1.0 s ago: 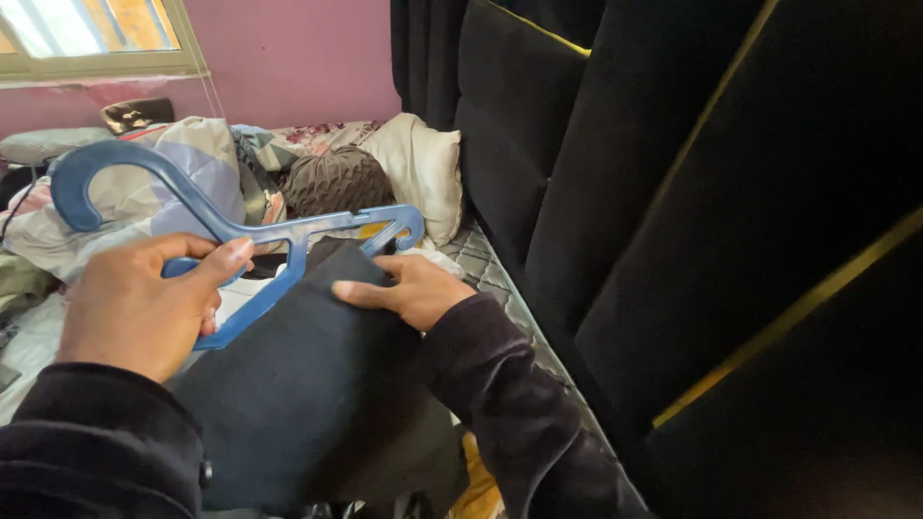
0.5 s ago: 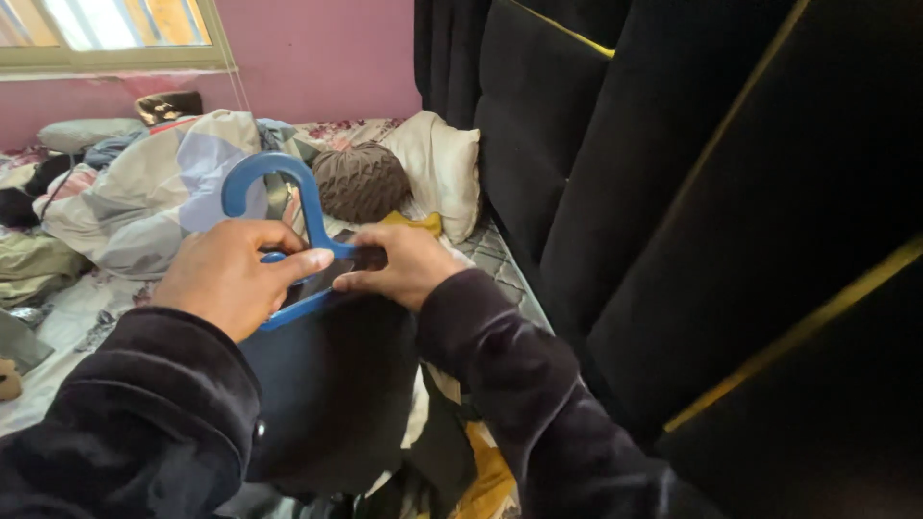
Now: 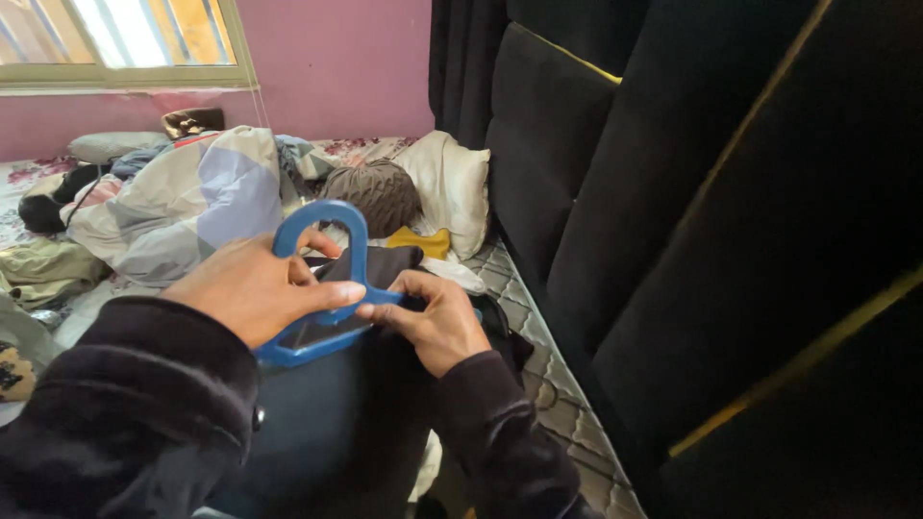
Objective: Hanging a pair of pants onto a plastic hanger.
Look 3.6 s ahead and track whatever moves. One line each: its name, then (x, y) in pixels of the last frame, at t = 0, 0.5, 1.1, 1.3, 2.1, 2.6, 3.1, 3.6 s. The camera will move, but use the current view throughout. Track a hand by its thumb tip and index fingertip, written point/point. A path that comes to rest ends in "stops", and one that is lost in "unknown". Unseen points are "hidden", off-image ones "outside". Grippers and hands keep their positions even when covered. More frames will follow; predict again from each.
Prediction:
blue plastic hanger: (355, 300) (342, 313) (270, 382) (217, 408) outside hidden hidden hidden
dark pants: (346, 425) (339, 450) outside outside outside hidden hidden hidden
left hand: (356, 288)/(324, 262) (307, 247)/(296, 257) (173, 328)/(186, 314) (88, 359)/(102, 356) unknown
right hand: (365, 310)/(380, 315) (360, 323)/(377, 326) (289, 390)/(307, 385) (248, 410)/(266, 404) outside unknown

